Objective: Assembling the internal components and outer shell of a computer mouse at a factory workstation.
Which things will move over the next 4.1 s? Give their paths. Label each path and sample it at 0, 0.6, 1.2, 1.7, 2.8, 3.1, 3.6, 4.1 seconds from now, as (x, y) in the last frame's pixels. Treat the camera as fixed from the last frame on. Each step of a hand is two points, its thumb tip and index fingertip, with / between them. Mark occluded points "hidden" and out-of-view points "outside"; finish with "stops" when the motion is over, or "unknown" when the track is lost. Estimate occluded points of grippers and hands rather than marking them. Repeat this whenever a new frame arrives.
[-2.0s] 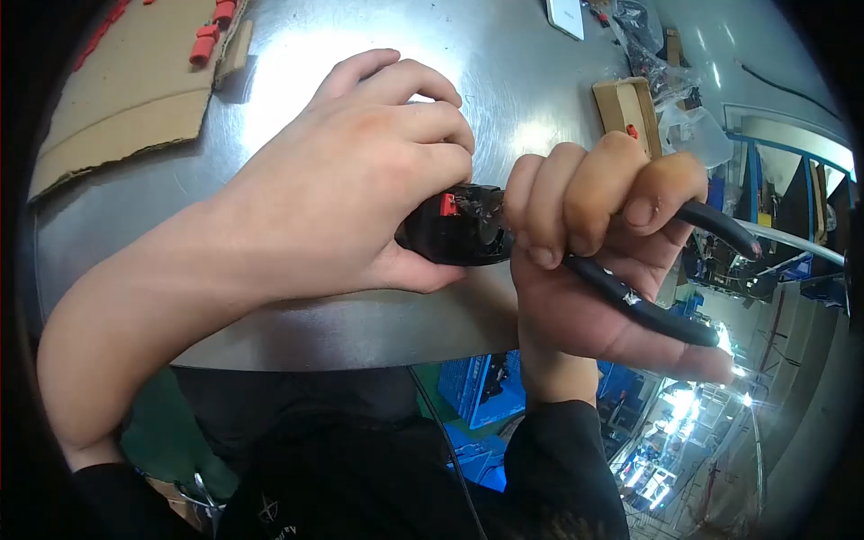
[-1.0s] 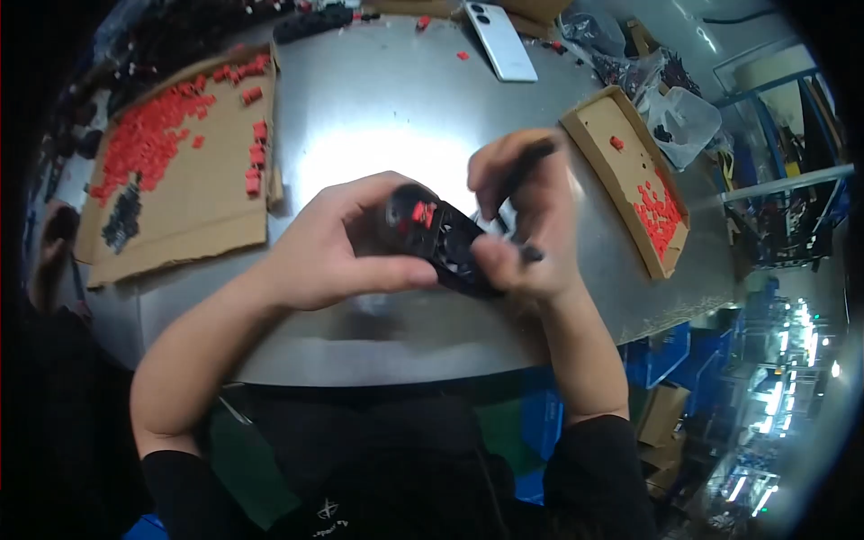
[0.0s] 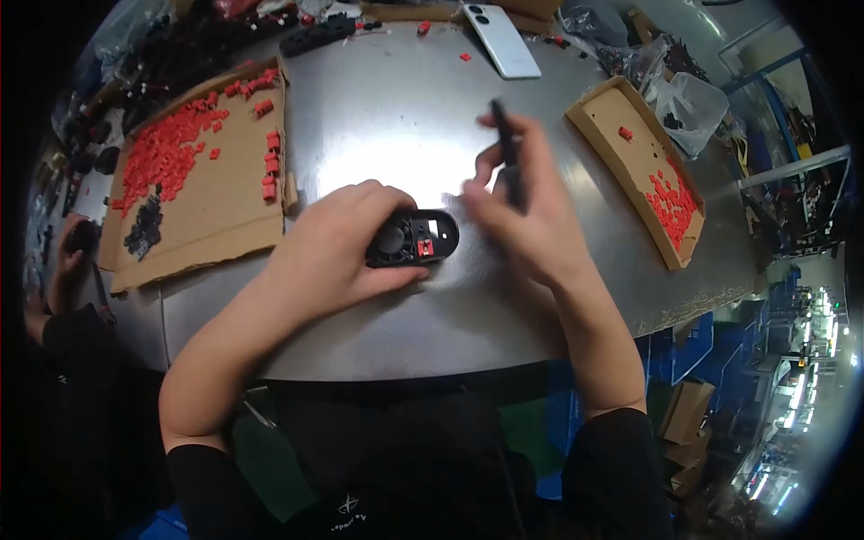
black-handled cutting pliers: (510, 169) (505, 264) (482, 275) (466, 261) (582, 290) (560, 269) (548, 239) (523, 261)
black plastic mouse shell with wire: (409, 238) (453, 255) (456, 254) (452, 259) (472, 283) (474, 288) (463, 258) (473, 259)
left hand: (410, 275)/(404, 213) (453, 283)/(433, 235) (452, 281)/(431, 235) (452, 276)/(427, 237) (463, 309)/(448, 255) (464, 311)/(448, 257) (461, 291)/(439, 242) (458, 283)/(436, 235)
right hand: (464, 186)/(482, 125) (673, 366)/(533, 133) (584, 429)/(505, 162) (622, 377)/(467, 182) (669, 265)/(527, 312) (615, 240)/(532, 319) (738, 237)/(542, 191) (691, 300)/(523, 192)

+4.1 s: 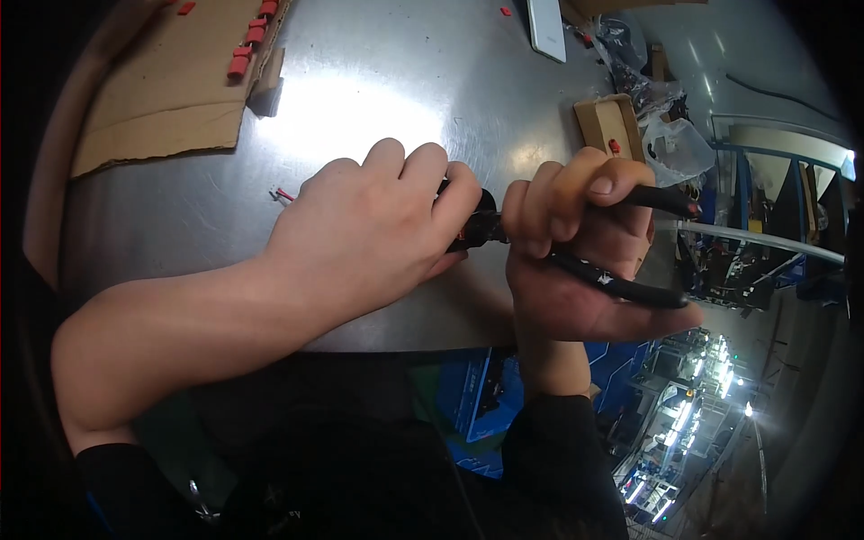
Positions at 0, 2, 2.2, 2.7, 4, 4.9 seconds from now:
black-handled cutting pliers: (574, 252) (569, 265) (567, 270) (572, 287) (547, 126) (496, 123)
left hand: (435, 245)/(435, 183) (421, 246)/(444, 170) (416, 247)/(446, 171) (431, 245)/(443, 178) unknown
right hand: (715, 335)/(605, 184) (688, 393)/(638, 202) (681, 394)/(620, 211) (649, 421)/(587, 235) (455, 140)/(486, 62) (400, 152)/(465, 73)

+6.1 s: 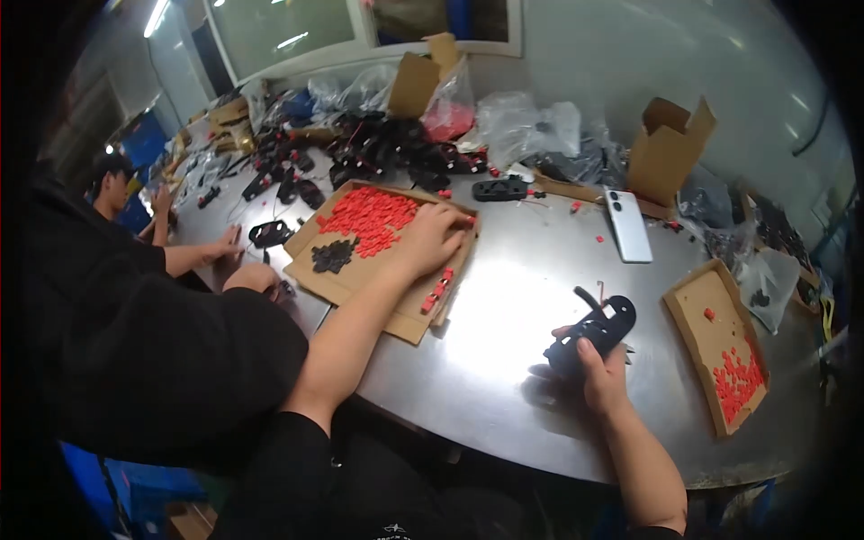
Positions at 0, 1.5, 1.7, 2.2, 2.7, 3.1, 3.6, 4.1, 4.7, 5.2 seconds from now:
black plastic mouse shell with wire: (591, 337) (553, 359) (560, 364) (563, 347) (612, 349) (604, 346) (578, 355) (598, 361) (576, 328) (565, 350)
red switch with metal pins: hidden (517, 273) (539, 310) (550, 333) (542, 320) (556, 339) (571, 383) (574, 386) (545, 327) (557, 334)
left hand: (460, 235)/(462, 224) (516, 283)/(519, 257) (528, 312)/(538, 297) (533, 331)/(542, 318) (533, 321)/(540, 309) (541, 349)/(552, 331) (552, 395)/(571, 386) (557, 402)/(573, 385) (527, 308)/(542, 305) (534, 331)/(554, 317)
right hand: (578, 339)/(562, 331) (554, 358)/(532, 342) (572, 349)/(539, 339) (570, 343)/(553, 339) (612, 326)/(597, 373) (613, 320)/(585, 361) (582, 337)/(558, 360) (613, 345)/(575, 352) (578, 348)/(620, 305) (539, 374)/(577, 319)

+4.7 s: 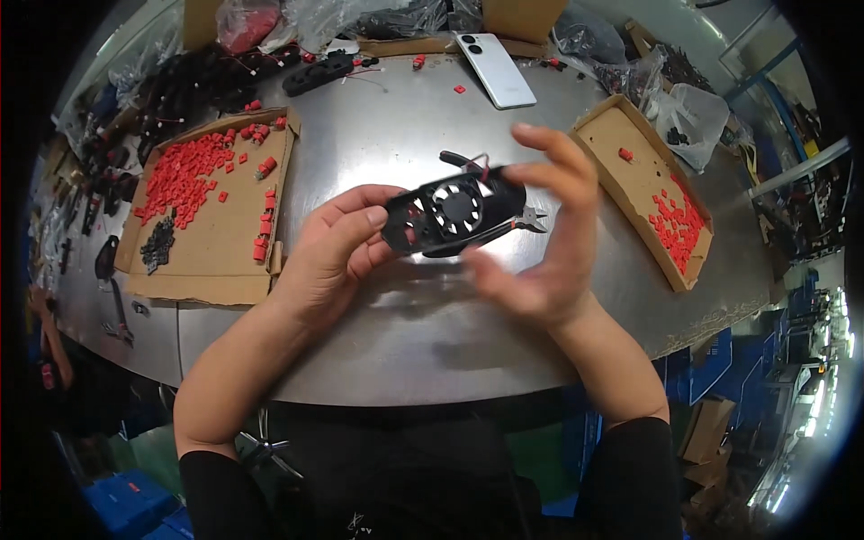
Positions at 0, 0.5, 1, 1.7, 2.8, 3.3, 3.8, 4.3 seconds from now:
black plastic mouse shell with wire: (455, 212) (449, 249) (440, 261) (436, 278) (433, 273) (436, 271) (430, 263) (429, 262)
red switch with metal pins: (412, 223) (429, 230) (423, 241) (419, 257) (411, 254) (417, 254) (418, 246) hidden
left hand: (375, 206)/(399, 193) (393, 238)/(420, 205) (398, 249)/(400, 224) (393, 264)/(383, 239) (385, 254)/(389, 233) (387, 239)/(396, 227) (398, 220)/(407, 221) (401, 213)/(406, 215)
right hand: (467, 242)/(515, 162) (425, 294)/(451, 200) (419, 312)/(447, 215) (414, 323)/(442, 229) (416, 311)/(439, 232) (418, 307)/(440, 233) (430, 296)/(442, 234) (428, 294)/(426, 239)

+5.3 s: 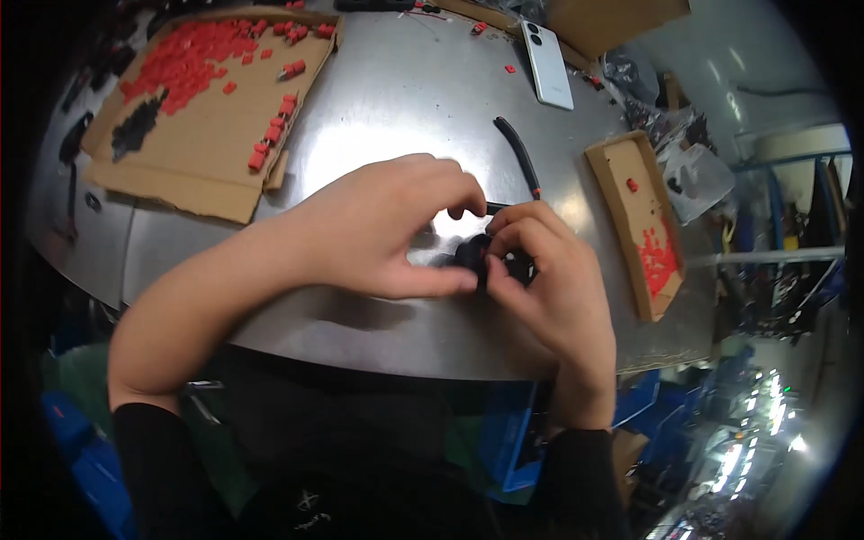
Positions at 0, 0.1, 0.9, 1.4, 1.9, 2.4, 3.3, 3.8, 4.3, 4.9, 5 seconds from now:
black plastic mouse shell with wire: (486, 261) (481, 274) (495, 281) (485, 286) (470, 287) (513, 274) (523, 274) (514, 266) (497, 272) stops
red switch with metal pins: hidden hidden (479, 265) (474, 273) (458, 272) hidden hidden hidden hidden (467, 259) (468, 261)
small red plastic clip: hidden hidden hidden hidden hidden hidden hidden (370, 89) (531, 181) stops
left hand: (458, 283)/(467, 213) (459, 301)/(471, 233) (464, 309)/(478, 255) (452, 311)/(483, 252) (461, 316)/(467, 248) (500, 304)/(489, 242) (515, 304)/(541, 233) (503, 294)/(480, 243) (488, 306)/(457, 250) (478, 305)/(450, 250) (480, 308)/(452, 252)
right hand: (498, 262)/(507, 249) (495, 273)/(504, 259) (524, 298)/(520, 224) (492, 323)/(493, 250) (479, 329)/(480, 253) (514, 308)/(503, 237) (215, 126)/(211, 118) (407, 109)/(414, 89) (553, 172)/(556, 156) (532, 188)/(538, 175) (528, 187)/(532, 174)

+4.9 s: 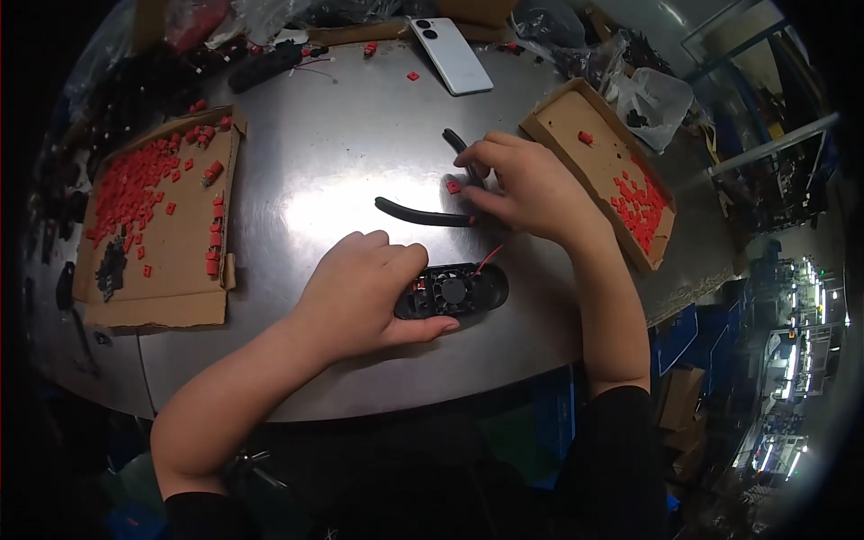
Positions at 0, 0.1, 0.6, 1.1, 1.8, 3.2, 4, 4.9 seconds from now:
black-handled cutting pliers: (452, 209) (452, 209) (452, 209) (452, 209) (452, 209) (452, 209) (452, 209) (486, 161)
black plastic mouse shell with wire: (451, 292) (455, 293) (431, 298) (438, 299) (447, 301) (436, 303) (442, 301) (444, 292)
small red plastic clip: (454, 186) (455, 190) hidden hidden hidden hidden hidden (410, 287)
left hand: (446, 326)/(401, 283) (448, 327)/(404, 284) (447, 323)/(410, 276) (450, 320)/(415, 276) (453, 324)/(421, 279) (447, 318)/(413, 280) (445, 321)/(415, 275) (443, 327)/(403, 273)
right hand: (467, 189)/(470, 172) (463, 190)/(464, 175) (445, 288)/(435, 270) (443, 290)/(433, 276) (454, 292)/(446, 279) (442, 286)/(438, 277) (452, 300)/(436, 282) (474, 186)/(474, 116)

